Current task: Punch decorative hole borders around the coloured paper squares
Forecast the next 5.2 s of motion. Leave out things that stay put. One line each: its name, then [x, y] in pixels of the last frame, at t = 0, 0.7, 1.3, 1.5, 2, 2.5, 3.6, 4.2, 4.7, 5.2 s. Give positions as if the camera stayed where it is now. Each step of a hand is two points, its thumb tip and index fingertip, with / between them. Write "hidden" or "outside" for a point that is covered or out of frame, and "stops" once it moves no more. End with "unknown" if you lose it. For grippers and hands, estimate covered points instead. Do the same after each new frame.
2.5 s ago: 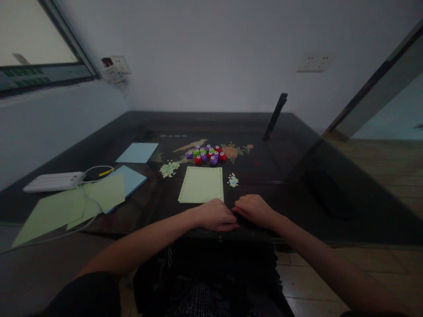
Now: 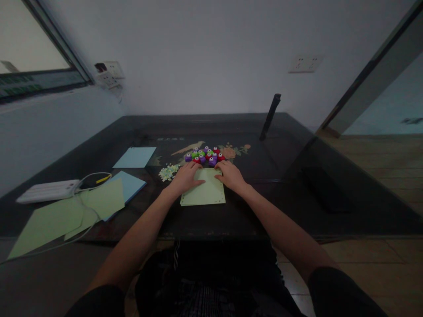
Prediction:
green paper square with punched border: [204, 187] [204, 185] [205, 180] [206, 177] [212, 170] [215, 167] [202, 150] [184, 142] [185, 142] [194, 145]
small red craft punch: [216, 151] [216, 151] [216, 151] [216, 151] [216, 151] [216, 151] [216, 151] [216, 151] [218, 148] [225, 144]
yellow paper square with punched edge: hidden hidden [205, 199] [205, 199] [205, 199] [209, 196] [206, 189] stops
left hand: [204, 181]/[203, 170] [199, 172]/[201, 168] [197, 165]/[196, 155] [197, 164]/[194, 152] [203, 175]/[205, 170] [203, 178]/[204, 178] [198, 166]/[196, 169] [192, 161]/[192, 158] [195, 162]/[195, 160] [201, 166]/[201, 165]
right hand: [216, 176]/[215, 169] [217, 169]/[214, 169] [219, 161]/[219, 162] [221, 159]/[221, 159] [228, 153]/[228, 153] [233, 149]/[230, 156] [228, 189]/[231, 193] [225, 157]/[226, 161] [216, 152]/[216, 151] [223, 147]/[224, 146]

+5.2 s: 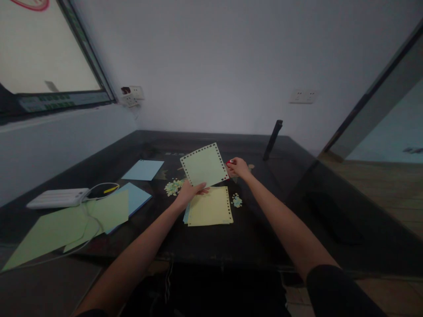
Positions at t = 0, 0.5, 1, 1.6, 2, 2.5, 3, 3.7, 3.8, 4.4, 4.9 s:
green paper square with punched border: [204, 166] [222, 168] [224, 168] [223, 167] [224, 168] [229, 171] stops
small red craft punch: [231, 164] [244, 188] stops
left hand: [207, 184]/[206, 183] [228, 186]/[226, 183] [226, 188]/[226, 188] [226, 188]/[226, 188] [227, 189]/[227, 189] [226, 191]/[226, 193] stops
right hand: [228, 166]/[229, 165] [242, 189]/[242, 184] [243, 188]/[243, 186] [243, 188]/[243, 186] [243, 189]/[244, 186] [242, 190]/[243, 189] stops

